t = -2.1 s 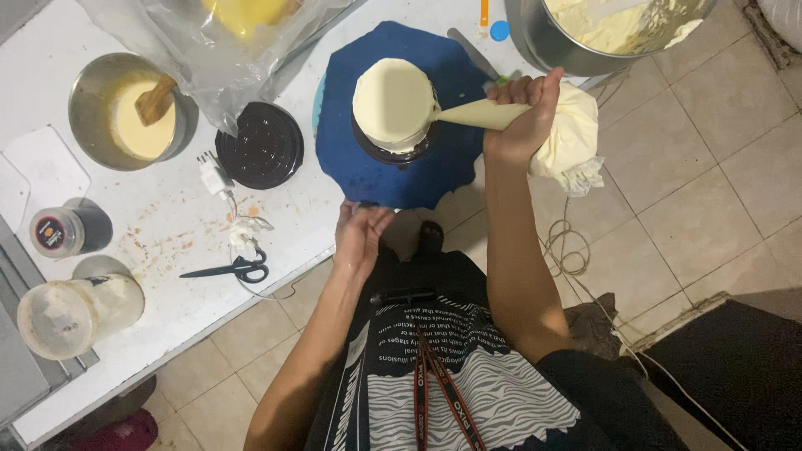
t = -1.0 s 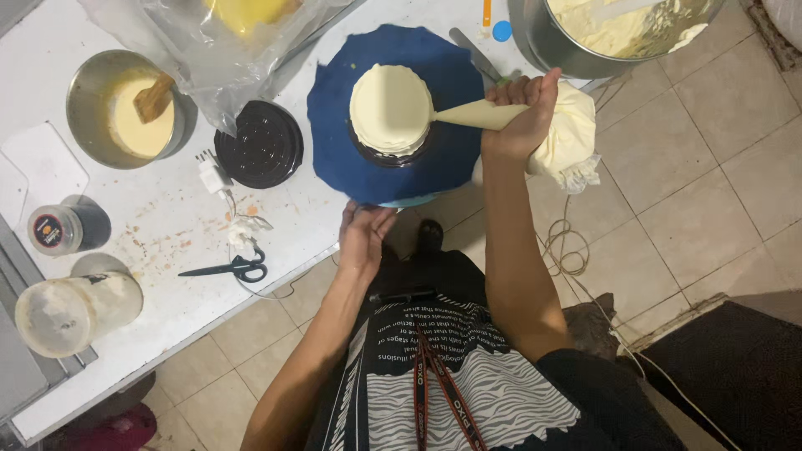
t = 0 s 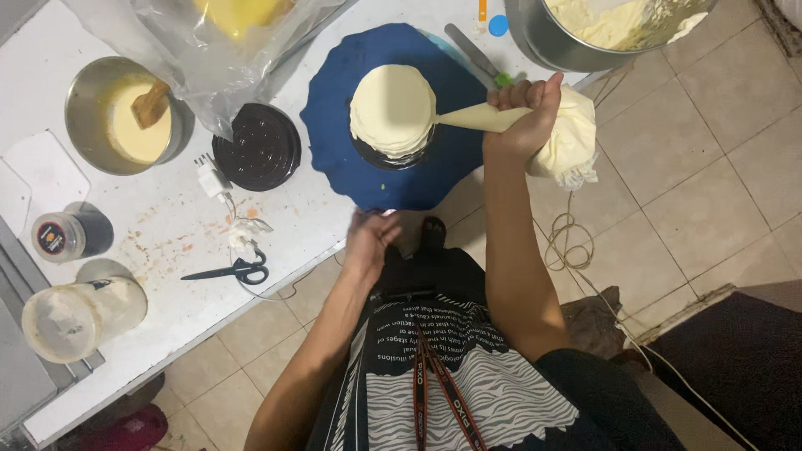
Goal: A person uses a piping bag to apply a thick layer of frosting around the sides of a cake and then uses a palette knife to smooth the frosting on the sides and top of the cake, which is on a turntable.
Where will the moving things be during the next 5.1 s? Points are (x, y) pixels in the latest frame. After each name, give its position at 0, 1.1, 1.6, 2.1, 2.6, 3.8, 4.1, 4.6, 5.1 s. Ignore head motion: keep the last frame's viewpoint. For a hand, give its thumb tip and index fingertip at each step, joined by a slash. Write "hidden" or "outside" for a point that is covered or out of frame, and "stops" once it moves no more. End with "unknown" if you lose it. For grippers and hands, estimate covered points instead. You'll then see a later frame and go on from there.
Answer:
piping bag of cream frosting: (546, 128) (544, 127) (545, 130) (546, 134) (546, 135) (539, 139) (542, 144) (543, 145) (606, 193)
left hand: (386, 223)/(375, 203) (383, 219)/(367, 206) (411, 229)/(412, 214) (392, 224)/(379, 204) (408, 227)/(396, 210) (403, 229)/(386, 204) (392, 223)/(374, 202) (407, 228)/(395, 210) (388, 248)/(388, 227)
right hand: (560, 76)/(531, 113) (554, 80)/(527, 114) (551, 82)/(526, 120) (554, 87)/(529, 123) (555, 96)/(527, 124) (540, 98)/(517, 127) (544, 102)/(518, 133) (538, 122)/(516, 137) (533, 160)/(504, 175)

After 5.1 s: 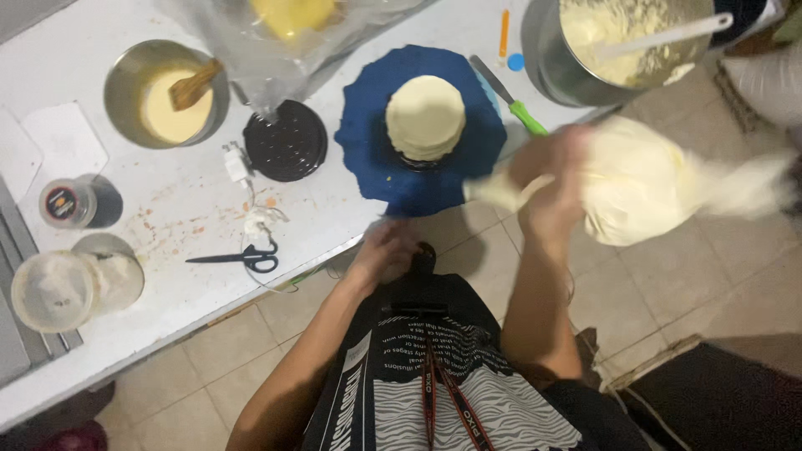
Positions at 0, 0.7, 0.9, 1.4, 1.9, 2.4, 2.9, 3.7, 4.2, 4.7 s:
piping bag of cream frosting: (627, 182) (201, 222) (279, 235) stops
green-handled palette knife: (509, 99) (509, 99) (509, 99) (509, 99) (517, 98) (543, 109) (403, 60) (401, 94) (403, 101) (386, 87)
small frosted cake on black base: (425, 119) (425, 119) (425, 119) (425, 119) (425, 119) (425, 119) (425, 119) (415, 132) stops
left hand: (408, 238)/(408, 221) (268, 375)/(276, 352) (284, 368)/(295, 346) (419, 270)/(427, 262) (531, 223)/(529, 216) (409, 227)/(412, 229) (401, 208)/(404, 215) (428, 216)/(444, 226) (429, 216)/(440, 225) (424, 220)/(427, 209)
right hand: (573, 143)/(544, 156) (222, 256)/(206, 230) (223, 285)/(222, 278) (558, 147)/(553, 134) (537, 102)/(535, 90) (580, 119)/(564, 99) (413, 64)/(387, 65) (391, 138)/(380, 145) (387, 145)/(371, 146) (364, 125)/(359, 129)

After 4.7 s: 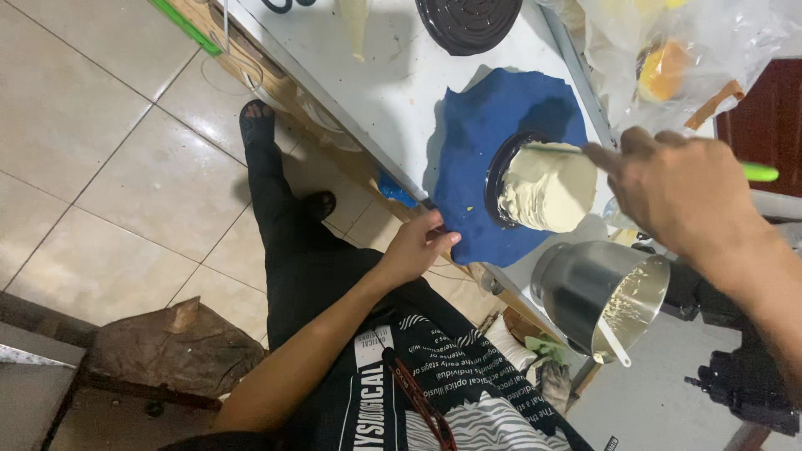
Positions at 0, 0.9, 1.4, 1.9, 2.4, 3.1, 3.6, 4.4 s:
green-handled palette knife: (627, 158) (628, 169) (626, 165) (614, 176) (617, 165) (628, 147) (611, 187) (631, 160)
left hand: (456, 233)/(459, 226) (459, 233)/(461, 225) (454, 217)/(437, 224) (456, 213)/(451, 212) (457, 217)/(456, 200) (455, 222)/(451, 197) (451, 185)/(441, 160) (454, 211)/(451, 200)
right hand: (618, 158)/(593, 144) (619, 176)/(601, 159) (606, 177)/(588, 152) (605, 195)/(568, 163) (620, 172)/(580, 151) (626, 158)/(591, 141) (587, 201)/(566, 182) (619, 171)/(587, 142)

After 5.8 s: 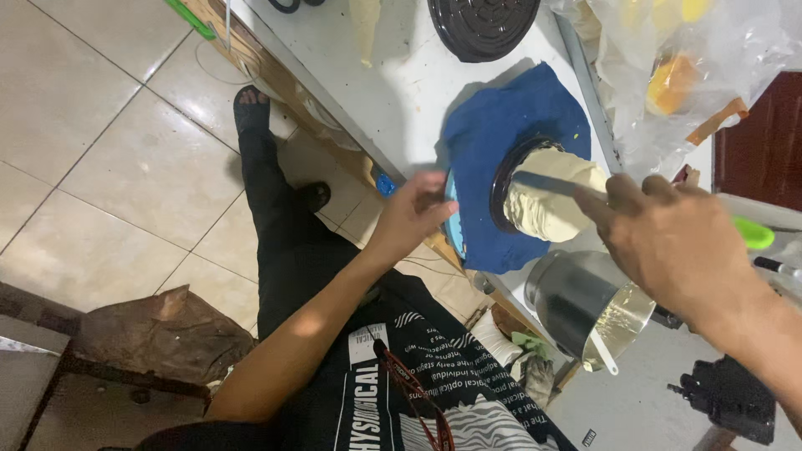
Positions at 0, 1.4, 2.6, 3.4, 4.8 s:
green-handled palette knife: (620, 203) (633, 173) (628, 194) (628, 183) (633, 189)
left hand: (454, 205)/(448, 178) (460, 226)/(448, 224) (459, 227)/(441, 226) (462, 226)/(440, 227) (458, 201)/(449, 173)
right hand: (611, 210)/(580, 184) (627, 192)/(592, 160) (621, 207)/(573, 178) (639, 197)/(589, 172) (633, 208)/(591, 181)

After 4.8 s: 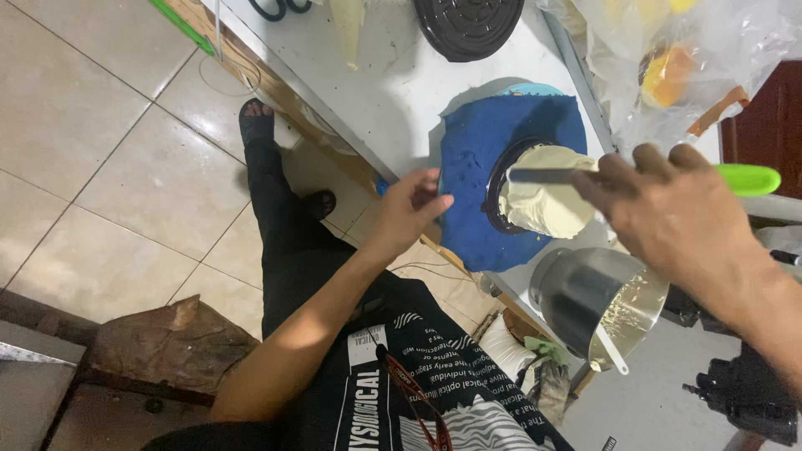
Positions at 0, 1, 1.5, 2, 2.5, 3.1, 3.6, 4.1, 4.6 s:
green-handled palette knife: (620, 178) (623, 170) (618, 177) (622, 176) (612, 201) (627, 174) (613, 209) (608, 201) (617, 180)
left hand: (450, 199)/(441, 172) (454, 212)/(446, 202) (455, 199)/(449, 190) (455, 211)/(443, 202) (455, 181)/(446, 156) (455, 212)/(439, 212) (451, 181)/(426, 146) (452, 210)/(452, 195) (454, 214)/(449, 193)
right hand: (622, 197)/(578, 172) (612, 189)/(593, 161) (618, 196)/(577, 163) (626, 183)/(573, 161) (596, 220)/(556, 178) (613, 190)/(582, 161) (603, 225)/(564, 204) (600, 215)/(565, 193) (642, 198)/(576, 169)

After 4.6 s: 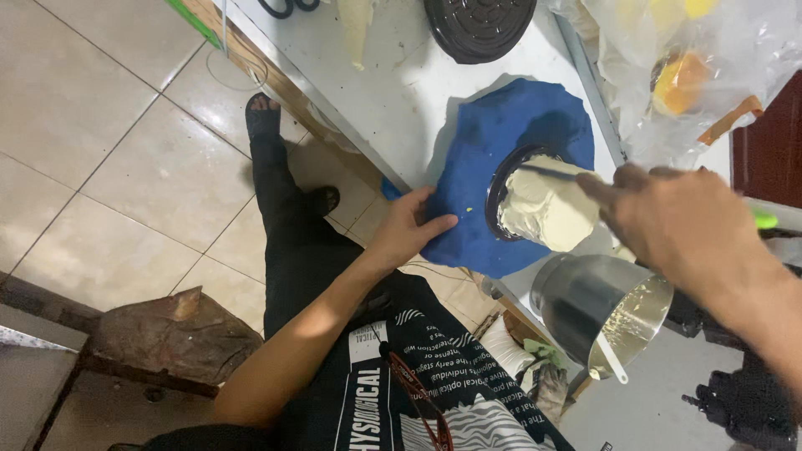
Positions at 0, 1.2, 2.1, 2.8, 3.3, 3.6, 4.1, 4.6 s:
green-handled palette knife: (623, 189) (625, 180) (622, 172) (614, 202) (606, 222) (618, 196) (613, 212) (609, 226)
left hand: (456, 218)/(452, 196) (452, 230)/(449, 215) (449, 214)/(440, 199) (450, 214)/(444, 210) (449, 199)/(445, 171) (449, 212)/(445, 198) (449, 180)/(441, 142) (451, 190)/(444, 161)
right hand: (647, 209)/(581, 177) (627, 195)/(586, 169) (630, 184)/(592, 170) (605, 206)/(571, 183) (608, 228)/(570, 210) (609, 206)/(571, 181) (607, 232)/(565, 194) (611, 229)/(583, 223)

